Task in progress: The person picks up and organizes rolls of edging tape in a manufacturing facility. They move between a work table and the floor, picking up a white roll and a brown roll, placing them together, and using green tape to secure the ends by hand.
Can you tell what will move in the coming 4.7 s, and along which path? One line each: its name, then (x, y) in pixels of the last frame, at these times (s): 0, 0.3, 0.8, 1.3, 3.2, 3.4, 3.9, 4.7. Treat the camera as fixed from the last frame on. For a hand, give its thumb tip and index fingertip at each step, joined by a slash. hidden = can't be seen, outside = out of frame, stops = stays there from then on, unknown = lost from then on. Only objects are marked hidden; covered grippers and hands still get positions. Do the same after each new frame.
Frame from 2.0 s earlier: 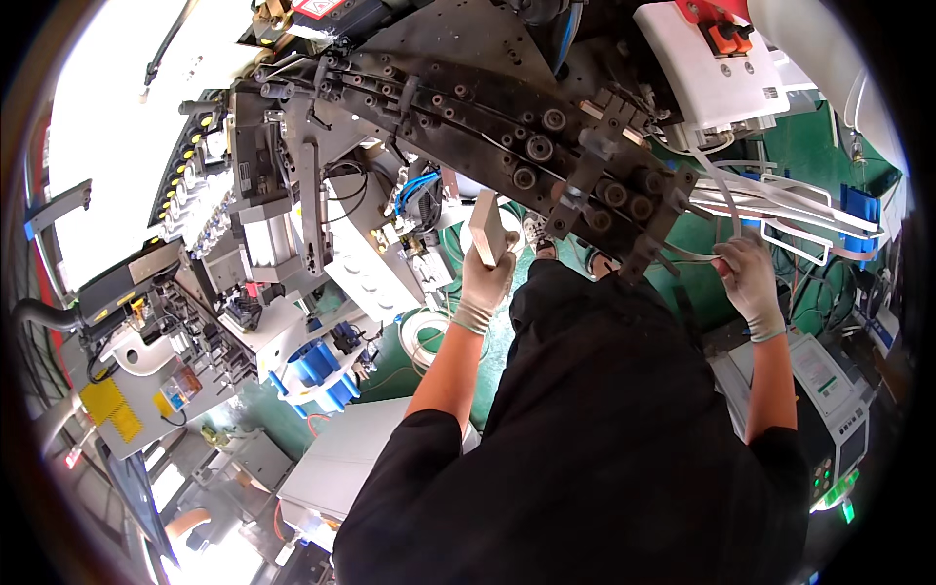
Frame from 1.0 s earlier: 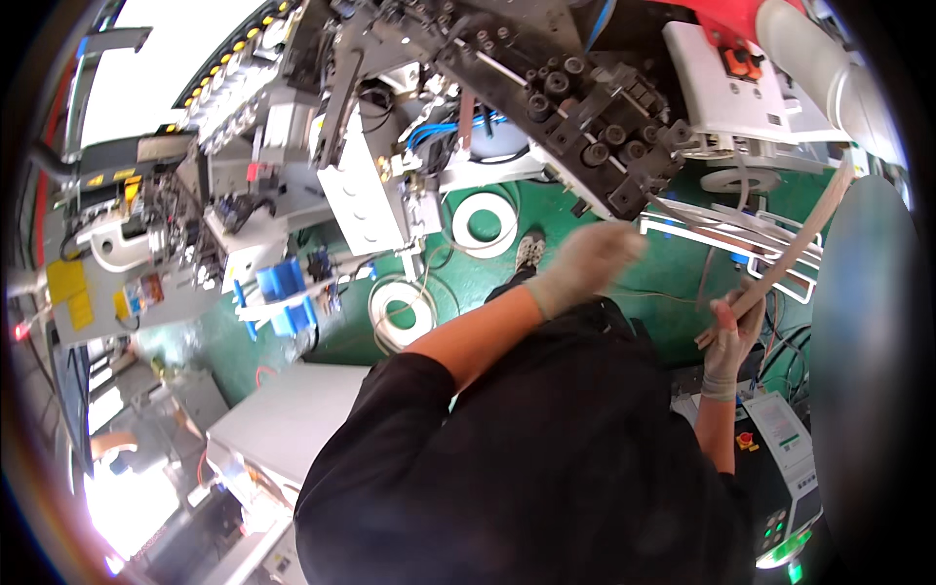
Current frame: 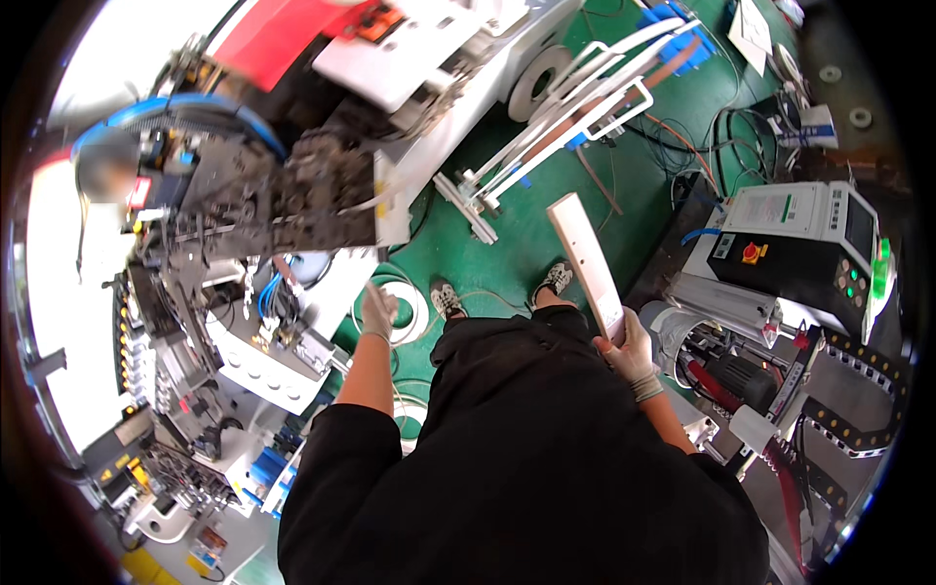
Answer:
light wooden board: (588, 268) (628, 292) (671, 259) (754, 150) outside hidden outside outside
left hand: (363, 279)/(383, 290) (518, 270)/(514, 273) (674, 260)/(654, 253) (746, 92)/(745, 100) unknown
right hand: (597, 339)/(614, 308) (624, 338)/(629, 334) (668, 299)/(668, 299) (753, 162)/(750, 171) outside unknown

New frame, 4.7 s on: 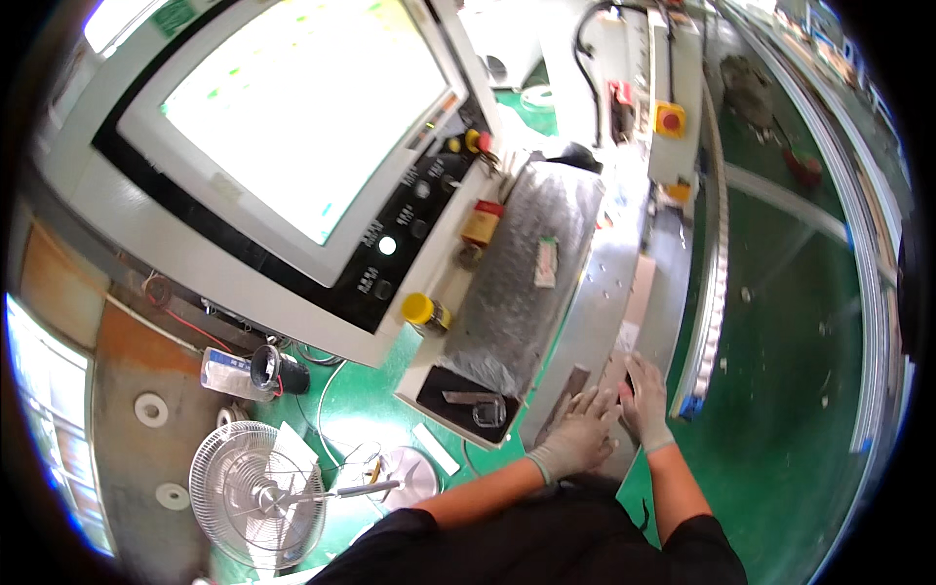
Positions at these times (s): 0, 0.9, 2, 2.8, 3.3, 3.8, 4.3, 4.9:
light wooden board: (630, 325) (613, 358) (622, 315) (639, 262) (644, 240) (649, 210) hidden hidden
left hand: (612, 439)/(616, 404) (607, 409)/(607, 377) (605, 404)/(596, 374) (603, 414)/(597, 386) (608, 415)/(599, 388) (611, 412)/(599, 385) (616, 414)/(613, 399) (495, 580)/(500, 583)
right hand: (625, 385)/(630, 358) (423, 230)/(413, 192) (608, 397)/(619, 355) (620, 339)/(634, 302) (632, 298)/(643, 266) (644, 236)/(653, 218) (632, 300)/(631, 278) (666, 383)/(672, 365)

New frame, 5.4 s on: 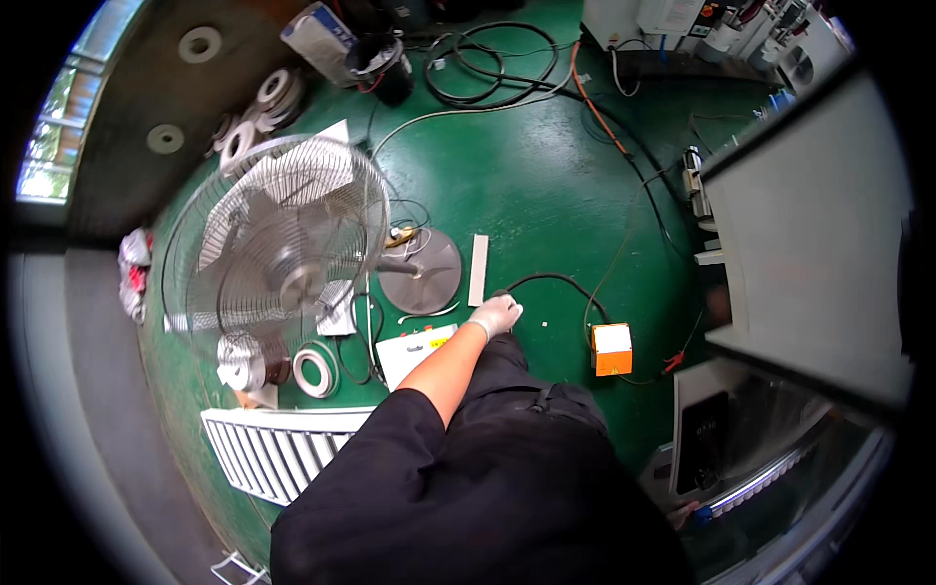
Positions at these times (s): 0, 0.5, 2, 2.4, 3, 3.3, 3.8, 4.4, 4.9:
white metal loop guide arm: hidden hidden (745, 182) (745, 182) (742, 175) (753, 158) (809, 153) (835, 168) (833, 172)
left hand: (521, 307)/(515, 310) (582, 214)/(574, 217) (733, 67)/(728, 70) (747, 78)/(746, 79) (786, 96)/(783, 93) (803, 109)/(802, 109) (829, 133)/(823, 133) (861, 177)/(854, 175) (851, 165)/(844, 165)
right hand: (695, 484)/(691, 473) (607, 376)/(605, 373) (763, 124)/(756, 122) (749, 125)/(742, 126) (792, 165)/(786, 167) (794, 152)/(791, 150) (840, 140)/(836, 141) (847, 129)/(845, 136) (804, 126)/(800, 127)

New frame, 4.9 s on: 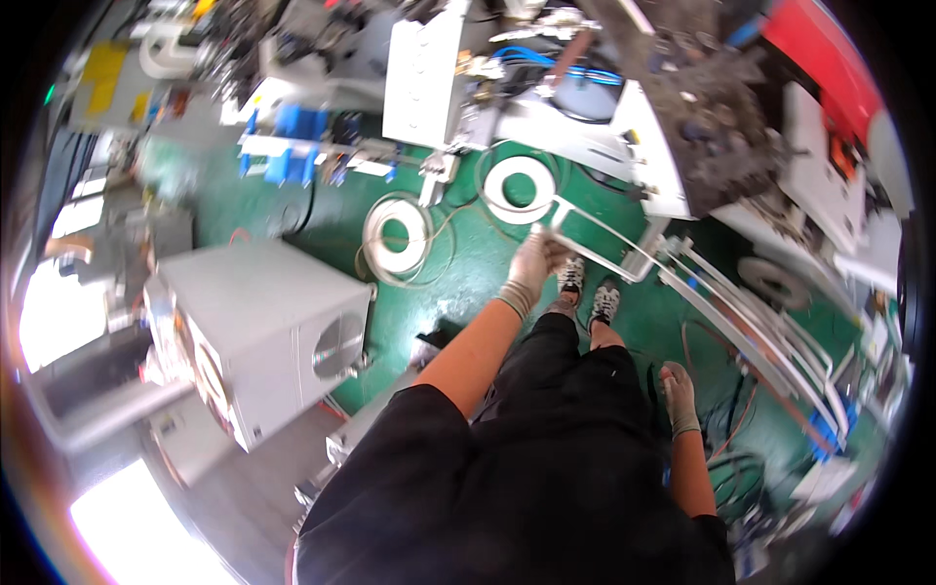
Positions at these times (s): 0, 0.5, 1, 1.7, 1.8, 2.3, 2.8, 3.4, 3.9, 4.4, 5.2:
small white edging tape roll: (519, 189) (519, 189) (519, 189) (519, 189) (519, 189) (522, 186) (485, 240) (443, 289) (458, 316) (391, 330) (438, 305)
white metal loop guide arm: (597, 238) (634, 224) hidden hidden hidden hidden hidden hidden hidden hidden hidden
left hand: (540, 224)/(562, 234) (501, 326)/(506, 330) (501, 277)/(513, 276) (497, 275)/(509, 270) (499, 277)/(514, 273) (504, 277)/(517, 276) (509, 274)/(499, 268) (461, 305)/(470, 297) (437, 340)/(453, 326) (403, 337)/(412, 330) (437, 307)/(446, 306)
right hand: (665, 371)/(663, 368) (621, 310)/(619, 302) (538, 230)/(542, 227) (528, 229)/(522, 201) (525, 231)/(516, 203) (535, 219)/(536, 197) (506, 250)/(507, 242) (484, 331)/(490, 303) (537, 271)/(538, 280) (434, 358)/(435, 330) (442, 208)/(427, 215)

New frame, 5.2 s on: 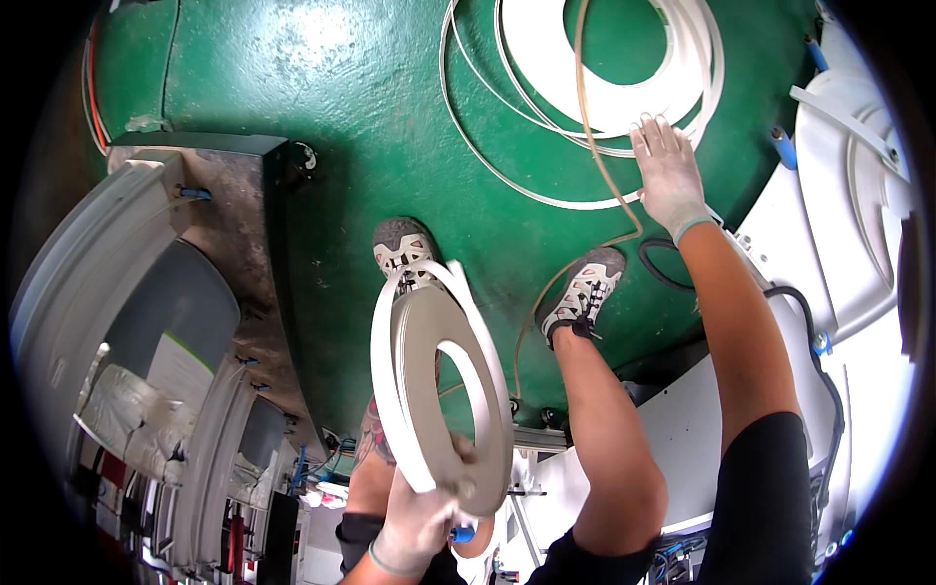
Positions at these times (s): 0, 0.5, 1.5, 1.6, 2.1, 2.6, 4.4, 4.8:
small white edging tape roll: (445, 392) (430, 346) (414, 340) (416, 341) (390, 380) outside outside (383, 574)
large white edging tape roll: (610, 48) (604, 47) (601, 31) (613, 31) (607, 139) outside (332, 551) (323, 511)
left hand: (471, 491)/(460, 444) (485, 501)/(473, 446) (468, 510)/(458, 447) (462, 509)/(455, 443) (467, 440)/(443, 388) outside (393, 572)/(391, 570) (381, 559)/(381, 552)
right hand: (647, 179)/(637, 127) (619, 118)/(622, 116) (576, 135)/(594, 70) (578, 139)/(600, 77) (601, 311)/(611, 213) outside/(652, 534) (331, 561)/(328, 545) (325, 528)/(321, 513)

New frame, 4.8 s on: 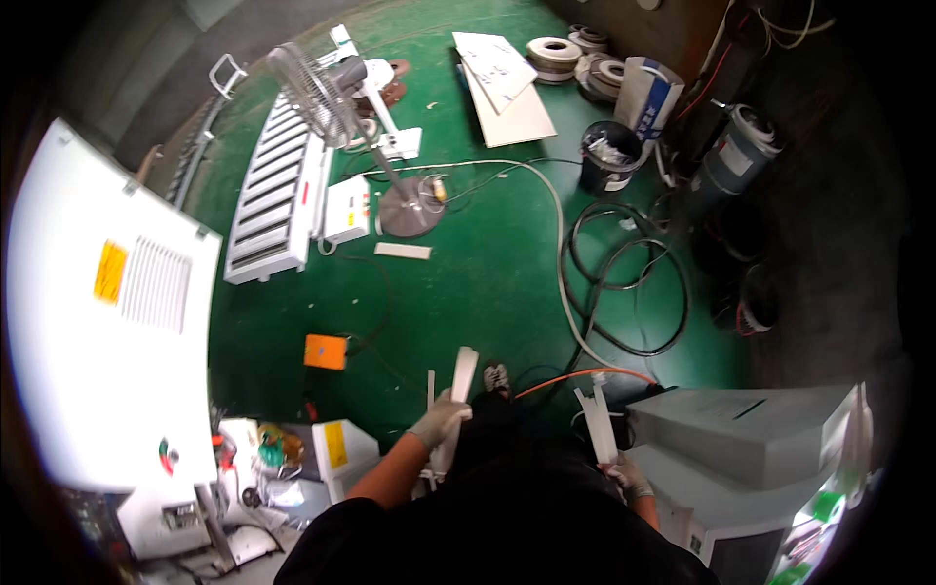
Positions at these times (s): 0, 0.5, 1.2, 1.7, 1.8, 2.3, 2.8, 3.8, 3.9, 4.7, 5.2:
small white edging tape roll: (453, 409) (424, 247) (448, 133) (457, 25) (457, 20) (468, 5) (489, 37) (497, 46) (497, 46) hidden hidden
large white edging tape roll: (600, 427) (578, 305) (572, 135) (557, 97) (556, 95) (542, 119) (474, 107) (494, 72) (495, 70) (531, 122) (498, 182)
left hand: (470, 405)/(469, 388) (426, 274)/(425, 272) (450, 165)/(451, 168) (447, 54)/(447, 57) (444, 48)/(444, 52) (468, 29)/(470, 30) (490, 62)/(496, 60) (473, 61)/(475, 74) (481, 57)/(485, 71) (545, 112)/(533, 131) (526, 184)/(509, 190)
right hand: (601, 464)/(603, 454) (588, 325)/(581, 331) (574, 144)/(574, 151) (556, 96)/(558, 108) (553, 95)/(555, 106) (518, 113)/(542, 130) (471, 96)/(491, 112) (464, 63)/(480, 72) (467, 64)/(484, 73) (512, 94)/(519, 127) (514, 137)/(498, 180)

